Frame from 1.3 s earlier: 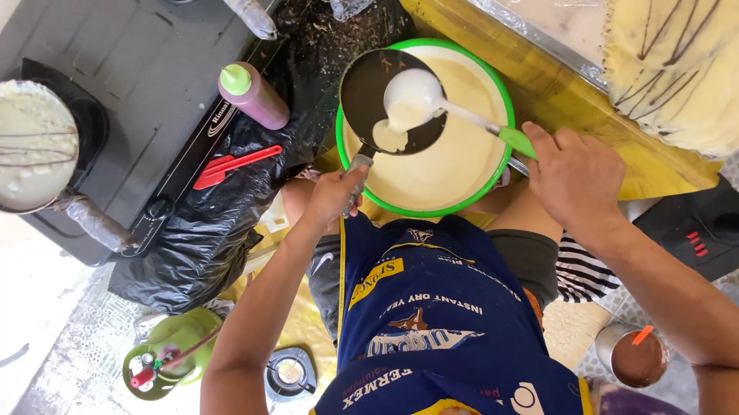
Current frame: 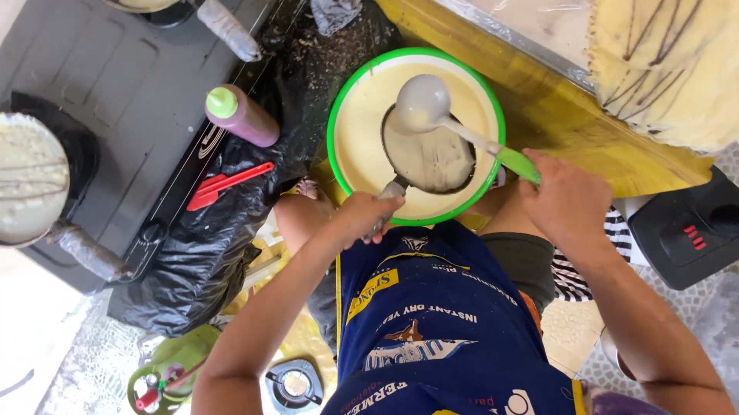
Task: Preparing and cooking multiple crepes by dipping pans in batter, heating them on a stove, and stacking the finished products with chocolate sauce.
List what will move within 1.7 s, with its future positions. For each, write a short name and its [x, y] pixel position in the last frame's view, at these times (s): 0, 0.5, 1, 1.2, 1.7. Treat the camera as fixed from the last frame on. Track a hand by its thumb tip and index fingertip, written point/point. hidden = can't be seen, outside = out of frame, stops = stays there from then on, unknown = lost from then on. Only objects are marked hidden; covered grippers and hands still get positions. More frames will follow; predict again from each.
small black frying pan with wrapped handle: [427, 150] [455, 130] [421, 125] [401, 114] [425, 122]
metal ladle with green handle: [465, 133] [506, 116] [529, 108] [499, 156] [469, 188]
left hand: [404, 200]/[388, 223] [413, 224]/[404, 234] [388, 211]/[376, 224] [358, 206]/[329, 213] [359, 199]/[334, 216]
right hand: [527, 180]/[527, 151] [581, 192]/[582, 148] [572, 173]/[585, 146] [537, 194]/[542, 173] [498, 210]/[501, 209]

